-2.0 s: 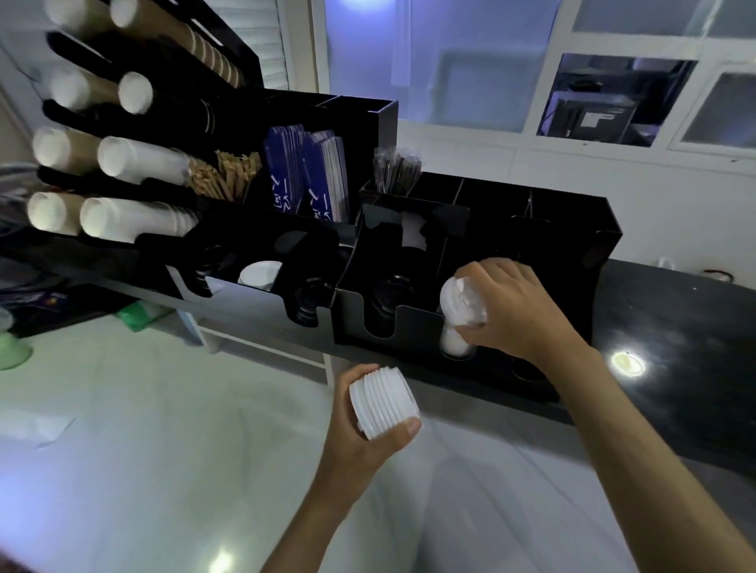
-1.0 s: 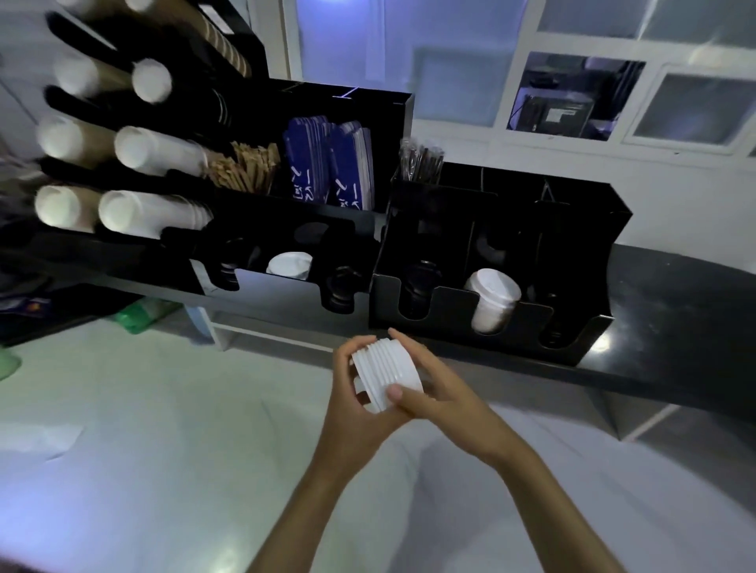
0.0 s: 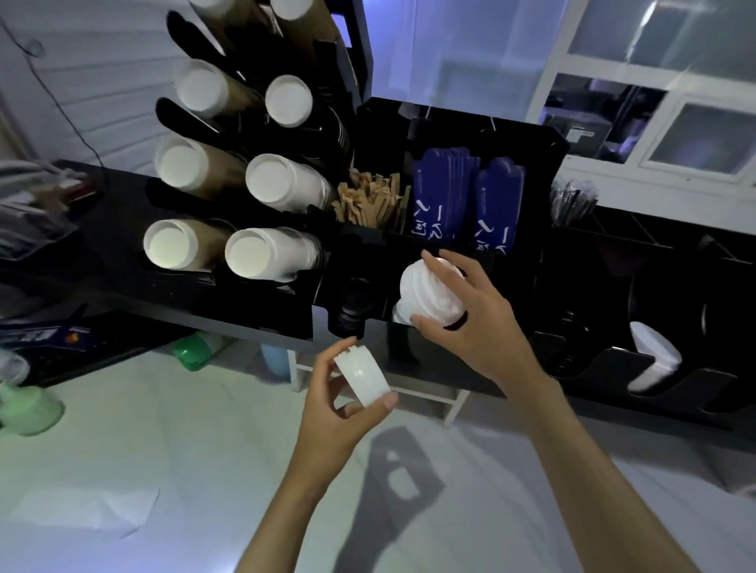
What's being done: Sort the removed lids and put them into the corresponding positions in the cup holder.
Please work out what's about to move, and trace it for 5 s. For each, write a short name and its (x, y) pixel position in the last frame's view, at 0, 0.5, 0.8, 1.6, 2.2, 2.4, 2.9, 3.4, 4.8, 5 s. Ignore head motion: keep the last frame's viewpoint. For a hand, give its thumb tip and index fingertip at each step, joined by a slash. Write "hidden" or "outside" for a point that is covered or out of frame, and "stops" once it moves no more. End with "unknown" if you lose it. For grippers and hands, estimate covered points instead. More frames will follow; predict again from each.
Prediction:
stack of white lids: (363, 375) (372, 376) (378, 376) (545, 404) (669, 402) (665, 399) (642, 381) (620, 383) (599, 388) (593, 390)
small stack of white lids: (432, 291) (420, 302) (415, 308) stops
small stack of white lids: hidden hidden hidden hidden hidden hidden (674, 334) (615, 339) (621, 332) (620, 335)
left hand: (395, 400)/(359, 342) (395, 395)/(366, 344) (402, 396)/(372, 343) (594, 459)/(564, 359) (727, 456)/(708, 366) (735, 452)/(700, 359) (714, 409)/(663, 345) (688, 405)/(626, 345) (671, 416)/(604, 353) (666, 419)/(593, 357)
right hand: (416, 318)/(430, 254) (411, 319)/(415, 284) (405, 333)/(414, 296) (564, 436)/(569, 398) (726, 438)/(709, 400) (722, 431)/(701, 395) (724, 368)/(736, 332) (647, 379)/(653, 343) (646, 357)/(648, 323) (655, 363)/(648, 331)

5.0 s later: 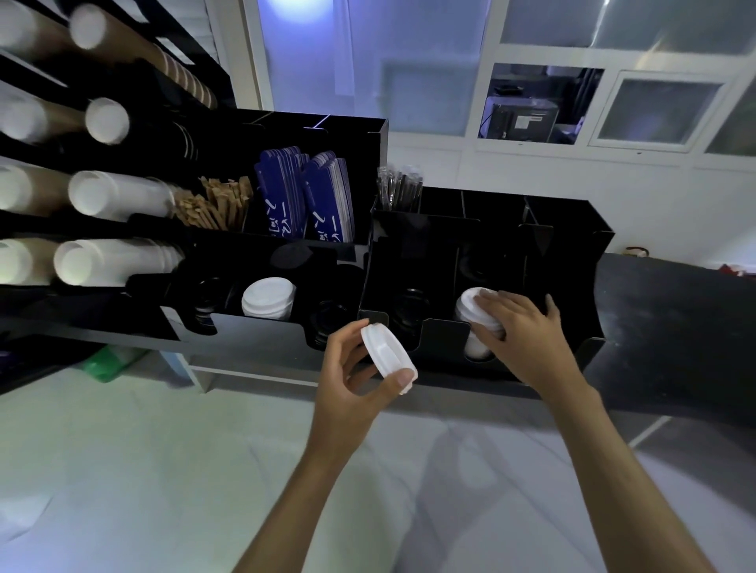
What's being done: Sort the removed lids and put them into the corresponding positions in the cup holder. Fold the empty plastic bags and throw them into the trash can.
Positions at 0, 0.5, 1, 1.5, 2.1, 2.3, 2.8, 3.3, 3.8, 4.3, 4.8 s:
stack of white lids: (389, 357) (336, 350) (274, 308) (278, 294) (282, 291) (282, 291) (282, 291) hidden hidden hidden hidden
left hand: (410, 374)/(372, 325) (346, 379)/(314, 323) (264, 342)/(232, 284) (237, 344)/(232, 307) (256, 394)/(253, 349) (304, 437)/(307, 389) outside/(466, 551) outside outside outside outside
right hand: (476, 329)/(478, 300) (438, 308)/(432, 295) (243, 315)/(264, 286) (249, 303)/(269, 286) (266, 337)/(274, 314) (342, 407)/(343, 404) outside outside outside outside unknown

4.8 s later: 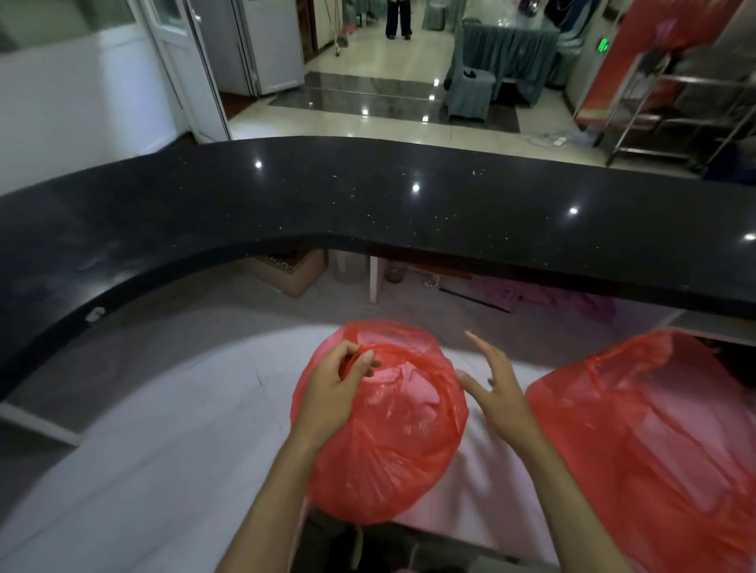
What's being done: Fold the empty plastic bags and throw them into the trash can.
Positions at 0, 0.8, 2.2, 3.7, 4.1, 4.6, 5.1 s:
red plastic bag: (382, 419) (393, 367) (362, 371) (334, 384) stops
red plastic bag: (650, 449) (650, 449) (650, 449) (650, 449) (692, 475) outside (721, 474)
left hand: (369, 353)/(370, 366) (285, 353)/(287, 346) (313, 393)/(291, 318) (603, 360)/(624, 337) (639, 428)/(681, 395) (753, 410)/(752, 408) (647, 422)/(616, 378)
right hand: (456, 365)/(463, 335) (472, 367)/(493, 374) (392, 353)/(402, 308) (666, 385)/(668, 360) (749, 532)/outside outside outside

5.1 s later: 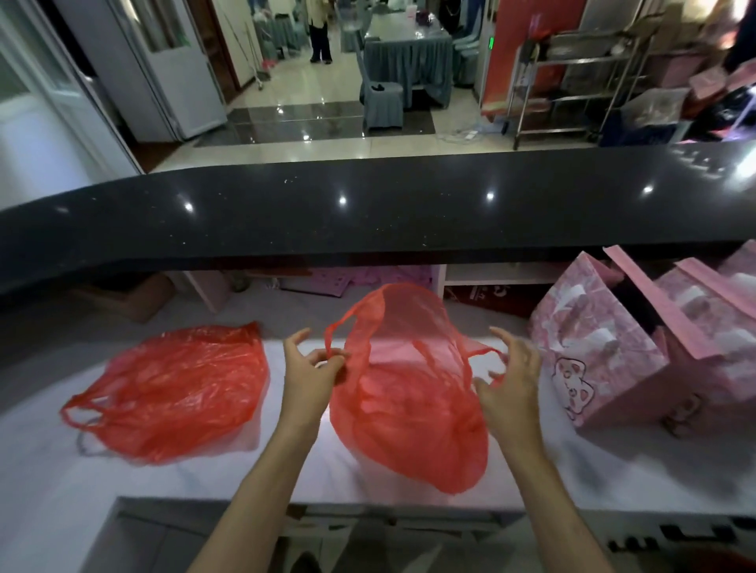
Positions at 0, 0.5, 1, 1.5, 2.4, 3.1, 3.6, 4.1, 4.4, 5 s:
red plastic bag: (175, 393) (175, 393) (175, 393) (175, 393) (175, 393) (175, 393) (192, 419) (190, 410) (208, 415) (193, 410)
red plastic bag: (408, 390) (405, 397) (414, 384) (333, 350) (183, 363) (191, 394) (202, 408) (203, 408) (220, 417) (205, 412)
left hand: (340, 360)/(318, 330) (454, 344)/(447, 354) (393, 313)/(395, 320) (247, 271)/(251, 298) (58, 370)/(62, 364) (80, 327)/(88, 295) (162, 388)/(154, 372) (174, 364)/(167, 313) (175, 379)/(183, 348) (165, 388)/(181, 365)
right hand: (482, 382)/(485, 332) (453, 351)/(482, 302) (456, 346)/(483, 312) (386, 352)/(390, 331) (223, 364)/(238, 343) (174, 382)/(174, 349) (198, 395)/(225, 361) (185, 363)/(190, 306) (221, 373)/(212, 338) (188, 419)/(166, 348)

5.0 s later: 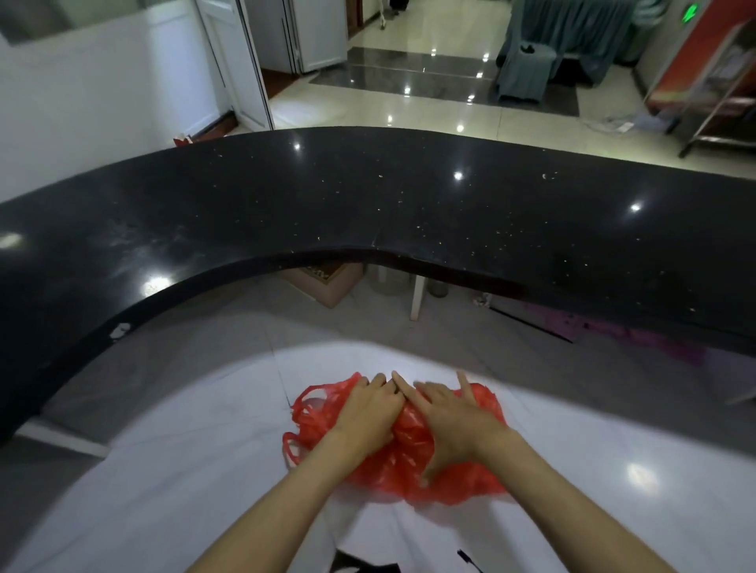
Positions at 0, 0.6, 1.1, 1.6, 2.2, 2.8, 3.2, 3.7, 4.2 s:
red plastic bag: (399, 447) (453, 455) (467, 471) (477, 479) (603, 537) outside outside outside outside
red plastic bag: (404, 447) (453, 455) (466, 469) (476, 476) (607, 540) outside outside outside outside
left hand: (382, 417)/(396, 389) (461, 454)/(435, 388) (472, 491)/(438, 418) (489, 469)/(479, 441) (533, 501)/(523, 456) outside outside outside outside
right hand: (424, 480)/(398, 374) (468, 424)/(479, 412) (485, 440)/(499, 419) (507, 441)/(452, 441) (610, 511)/(594, 524) outside outside outside outside

